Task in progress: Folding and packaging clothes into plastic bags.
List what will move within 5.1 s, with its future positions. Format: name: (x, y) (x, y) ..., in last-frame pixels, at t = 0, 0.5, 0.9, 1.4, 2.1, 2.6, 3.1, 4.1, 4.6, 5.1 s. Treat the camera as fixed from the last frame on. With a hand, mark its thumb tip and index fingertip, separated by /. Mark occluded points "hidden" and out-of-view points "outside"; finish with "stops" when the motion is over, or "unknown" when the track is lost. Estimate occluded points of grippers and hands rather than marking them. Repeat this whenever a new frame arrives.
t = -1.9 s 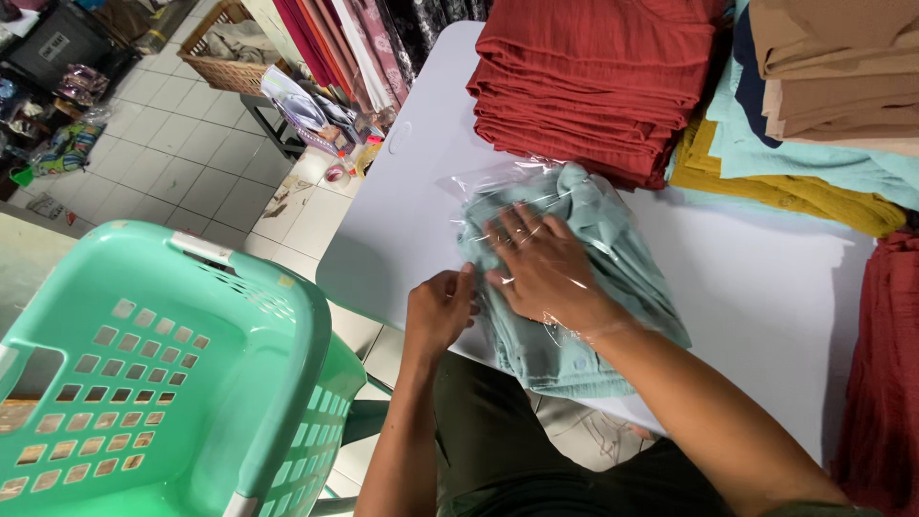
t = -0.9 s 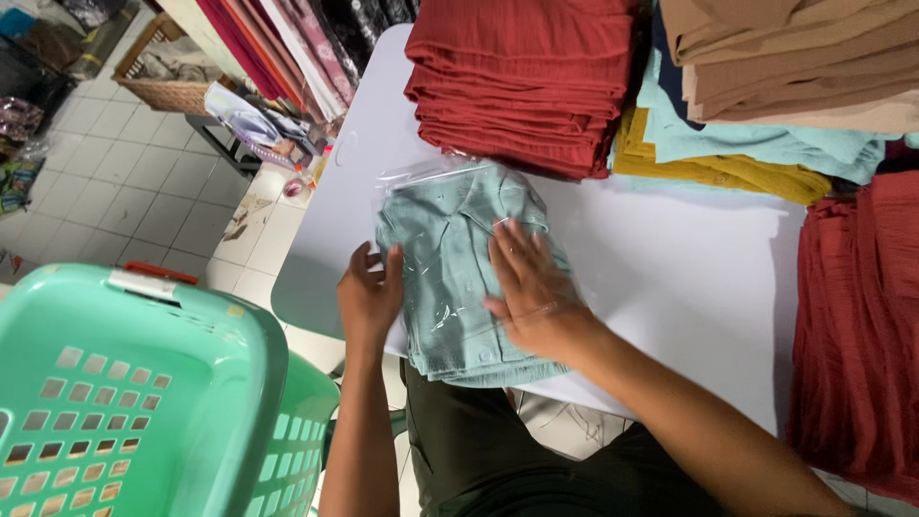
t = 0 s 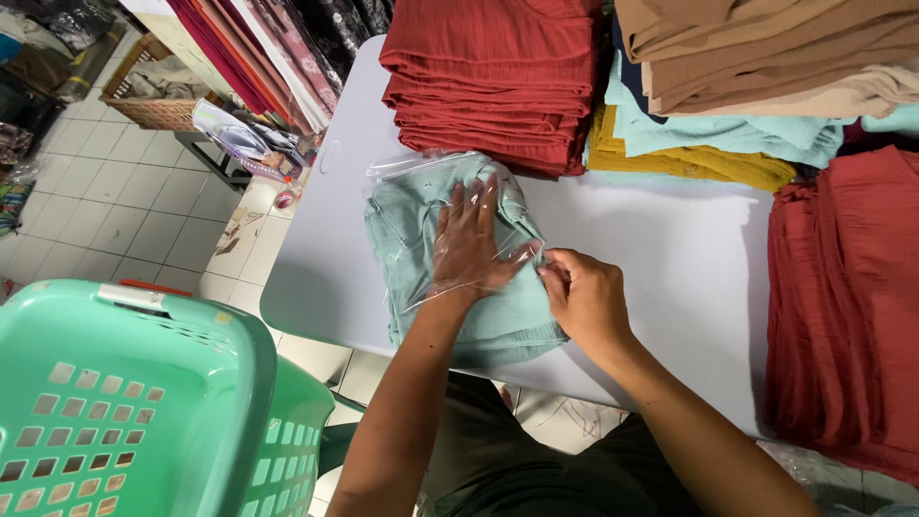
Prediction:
folded mint-green clothing set: (459, 261) (455, 266) (446, 263) (431, 260) (442, 261) (445, 264) (445, 267) (451, 259) stops
clear plastic bag: (457, 241) (451, 246) (444, 243) (429, 245) (439, 248) (439, 252) (443, 252) (449, 247) stops
left hand: (535, 260)/(495, 185) (531, 257)/(491, 197) (499, 237)/(486, 192) (472, 222)/(469, 172) (519, 244)/(482, 186) (514, 234)/(481, 184) (521, 239)/(492, 190) (526, 252)/(504, 196) (525, 227)/(510, 190) (452, 352)/(455, 342)
right hand: (548, 273)/(548, 265) (549, 289)/(542, 281) (551, 284)/(547, 270) (534, 296)/(524, 284) (550, 292)/(540, 279) (548, 303)/(535, 291) (549, 309)/(539, 287) (560, 299)/(543, 269) (561, 304)/(537, 281) (564, 295)/(549, 273)

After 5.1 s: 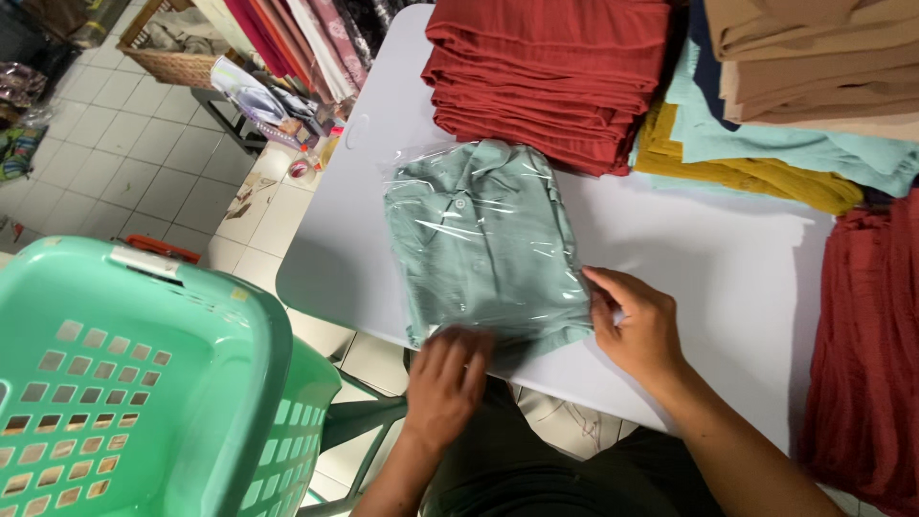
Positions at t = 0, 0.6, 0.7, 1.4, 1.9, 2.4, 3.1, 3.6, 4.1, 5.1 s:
clear plastic bag: (484, 241) (486, 248) (479, 253) (477, 255) (479, 252) (471, 257) (469, 263) (481, 252) (482, 249) (483, 257)
left hand: (479, 352)/(482, 341) (422, 349)/(420, 342) (423, 348)/(422, 339) (415, 339)/(420, 339) (428, 344)/(422, 333) (419, 357)/(413, 350) (440, 393)/(425, 358) (374, 222)/(388, 239) (379, 215)/(395, 239) (380, 218)/(400, 246)
right hand: (600, 302)/(586, 277) (490, 375)/(463, 346) (461, 355)/(444, 313) (428, 287)/(414, 242) (409, 290)/(395, 237) (417, 279)/(403, 237) (425, 256)/(410, 220) (489, 215)/(475, 189) (491, 207)/(491, 212) (449, 231)/(508, 157)

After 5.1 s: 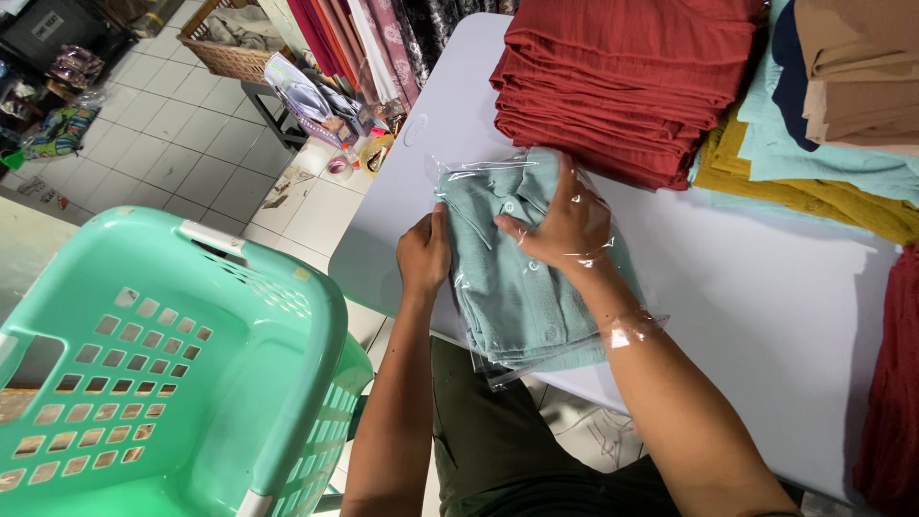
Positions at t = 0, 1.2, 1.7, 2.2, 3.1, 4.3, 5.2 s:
folded mint-green clothing set: (534, 261) (548, 260) (551, 265) (541, 257) (534, 250) (471, 247) (493, 262)
clear plastic bag: (534, 261) (548, 260) (551, 264) (541, 257) (534, 253) (475, 253) (496, 267)
left hand: (437, 214)/(451, 244) (451, 220)/(454, 221) (448, 217)/(450, 238) (457, 215)/(445, 236) (485, 276)/(457, 292) (465, 325)/(441, 337) (520, 200)/(525, 177)
right hand: (506, 232)/(572, 164) (508, 241)/(570, 181) (523, 235)/(549, 185) (473, 256)/(474, 199) (510, 310)/(510, 237) (477, 296)/(508, 214) (567, 347)/(560, 307)

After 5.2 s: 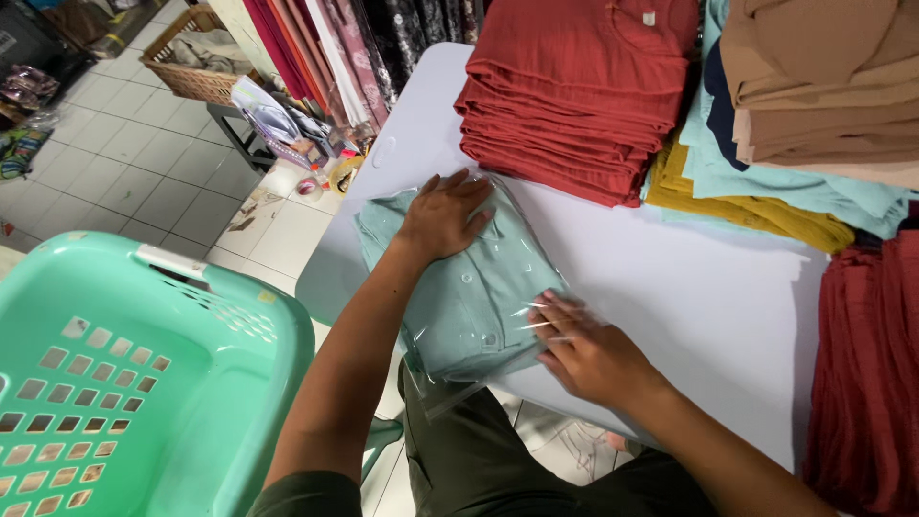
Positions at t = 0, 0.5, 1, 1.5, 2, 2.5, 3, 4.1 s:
folded mint-green clothing set: (462, 279) (468, 272) (462, 269) (462, 268) (456, 251) stops
clear plastic bag: (465, 283) (468, 277) (462, 272) (463, 271) (456, 254) stops
left hand: (486, 217)/(491, 196) (434, 288)/(392, 262) (403, 336)/(386, 329) (462, 365)/(444, 334) (439, 349)/(440, 331) (465, 355)/(450, 324) (524, 300)/(519, 272) (528, 306)/(534, 272)
right hand: (534, 360)/(527, 320) (592, 296)/(603, 301) (566, 329)/(545, 258) (562, 314)/(545, 291) (568, 297)/(560, 282) (560, 299)/(559, 285) (578, 302)/(572, 289) (573, 290)/(571, 284)

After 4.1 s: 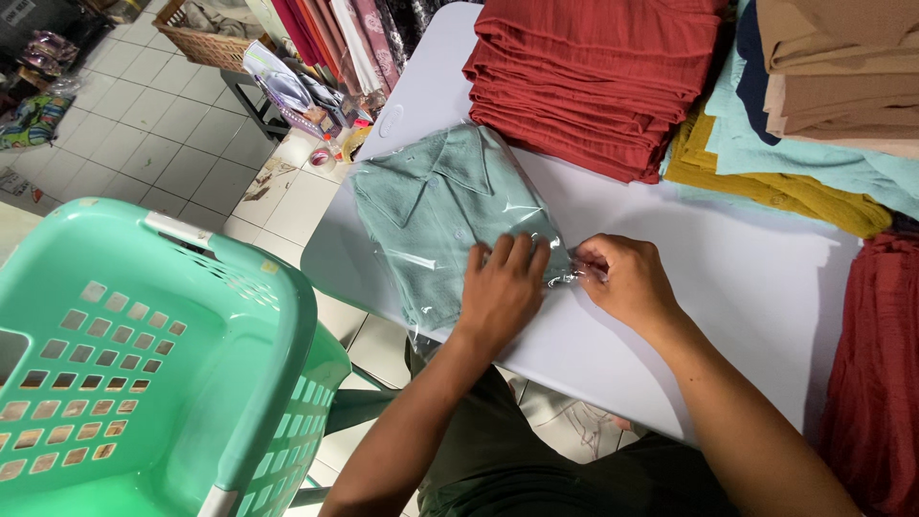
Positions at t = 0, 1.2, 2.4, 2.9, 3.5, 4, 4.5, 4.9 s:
folded mint-green clothing set: (452, 227) (456, 223) (456, 245) (448, 247) (454, 252) (446, 252) (463, 244) (462, 241)
clear plastic bag: (454, 230) (456, 226) (458, 249) (449, 249) (456, 254) (447, 255) (464, 247) (462, 241)
left hand: (532, 285)/(539, 250) (438, 319)/(453, 304) (453, 301)/(431, 259) (446, 307)/(426, 265) (387, 328)/(375, 315) (422, 336)/(415, 334) (334, 355)/(368, 359) (355, 333)/(384, 334)
right hand: (579, 271)/(578, 264) (556, 292)/(550, 274) (508, 235)/(503, 195) (461, 228)/(478, 162) (482, 240)/(490, 176) (431, 259)/(435, 199) (408, 283)/(407, 287) (438, 236)/(450, 233)

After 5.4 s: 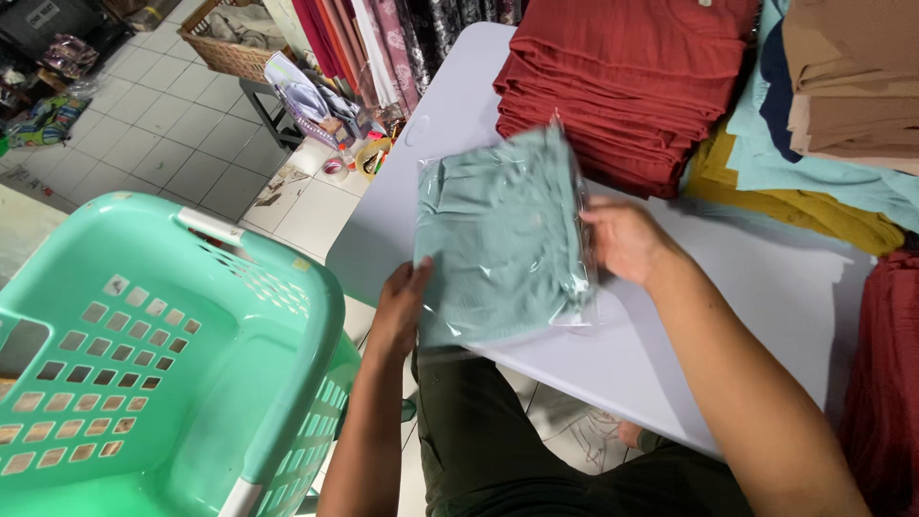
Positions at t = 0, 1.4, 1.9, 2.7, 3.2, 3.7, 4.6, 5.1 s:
folded mint-green clothing set: (500, 237) (496, 237) (482, 220) (483, 227) (485, 225) (483, 228) stops
clear plastic bag: (501, 238) (496, 240) (482, 224) (486, 232) (488, 230) (487, 232) stops
left hand: (427, 261)/(429, 263) (461, 330)/(468, 312) (450, 319)/(459, 307) (424, 351)/(431, 359) (433, 354)/(437, 357) (430, 356)/(433, 359) (426, 357)/(429, 362) (423, 359)/(425, 364)
right hand: (574, 214)/(566, 207) (575, 297)/(563, 281) (577, 283)/(564, 273) (438, 362)/(439, 356) (440, 364)/(444, 365) (464, 352)/(468, 353) (545, 352)/(555, 353) (586, 325)/(581, 330)

